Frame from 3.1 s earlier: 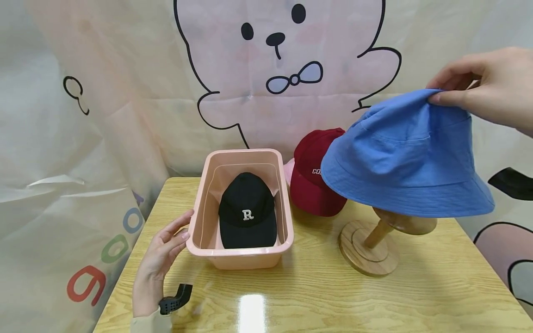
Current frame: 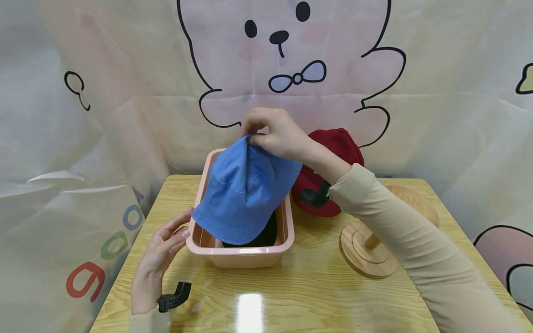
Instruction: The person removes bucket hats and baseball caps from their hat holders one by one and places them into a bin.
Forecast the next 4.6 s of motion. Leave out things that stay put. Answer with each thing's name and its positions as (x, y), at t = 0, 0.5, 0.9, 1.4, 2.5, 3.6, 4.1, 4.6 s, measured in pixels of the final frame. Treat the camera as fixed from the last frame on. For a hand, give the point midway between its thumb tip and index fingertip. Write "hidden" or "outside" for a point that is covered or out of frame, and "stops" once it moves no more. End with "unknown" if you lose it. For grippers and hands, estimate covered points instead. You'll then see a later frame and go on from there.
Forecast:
blue bucket hat: (246, 191) (241, 201) (243, 210) (243, 213) (245, 212) stops
right hand: (249, 138) (244, 152) (246, 168) (250, 182) (250, 216) (257, 195) (268, 179) (282, 165)

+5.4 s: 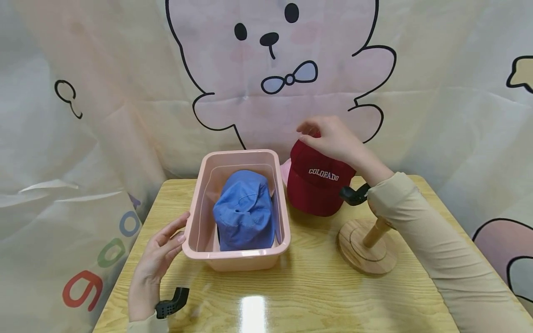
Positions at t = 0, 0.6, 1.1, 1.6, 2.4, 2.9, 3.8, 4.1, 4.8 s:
right hand: (303, 134) (317, 124) (326, 127) (330, 129) (335, 133) stops

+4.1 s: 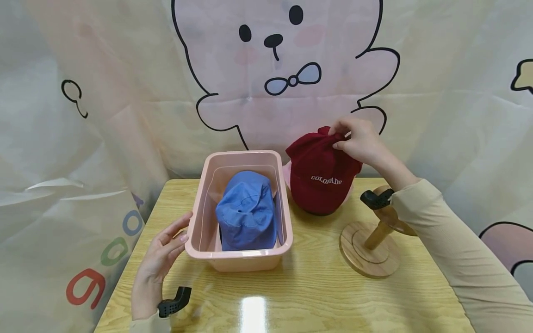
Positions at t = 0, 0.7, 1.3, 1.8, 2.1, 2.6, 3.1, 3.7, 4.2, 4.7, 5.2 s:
dark red Colorado baseball cap: (322, 171) (320, 171) (318, 170) (315, 166) (308, 165) (294, 169) (271, 181) (244, 195) (247, 195) (243, 208) (242, 212)
right hand: (338, 139) (338, 137) (337, 132) (338, 126) (332, 126) (320, 130) (297, 138) (269, 147) (264, 152) (252, 173) (247, 181)

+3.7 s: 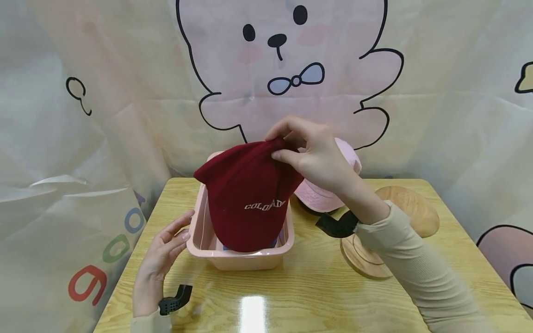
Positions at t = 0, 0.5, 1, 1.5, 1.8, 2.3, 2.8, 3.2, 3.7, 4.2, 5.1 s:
dark red Colorado baseball cap: (248, 194) (250, 194) (246, 207) (245, 212) stops
right hand: (273, 147) (267, 152) (254, 173) (249, 181) (252, 180) (252, 181) (248, 188) (250, 206) (250, 204) (259, 195) (281, 173)

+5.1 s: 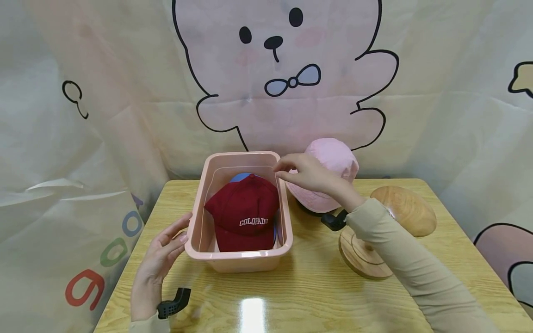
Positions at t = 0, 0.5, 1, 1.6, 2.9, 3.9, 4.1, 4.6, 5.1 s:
pink bucket hat: (326, 171) (326, 171) (326, 171) (326, 171) (321, 175) (324, 169) (326, 165) (331, 159) (333, 160)
right hand: (279, 174) (296, 152) (318, 135) (328, 141) (328, 149) (341, 138) (343, 132) (357, 127) (358, 134)

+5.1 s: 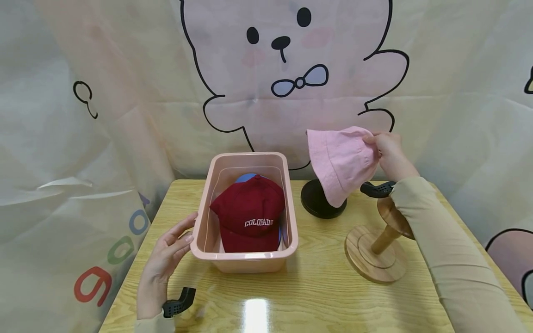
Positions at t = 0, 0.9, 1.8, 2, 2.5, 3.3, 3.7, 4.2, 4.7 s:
pink bucket hat: (341, 162) (338, 157) (346, 129) (346, 128) (339, 126) (307, 146) (285, 164) (257, 180) (242, 183)
right hand: (367, 135) (354, 119) (357, 85) (358, 84) (351, 80) (319, 94) (294, 112) (263, 129) (247, 136)

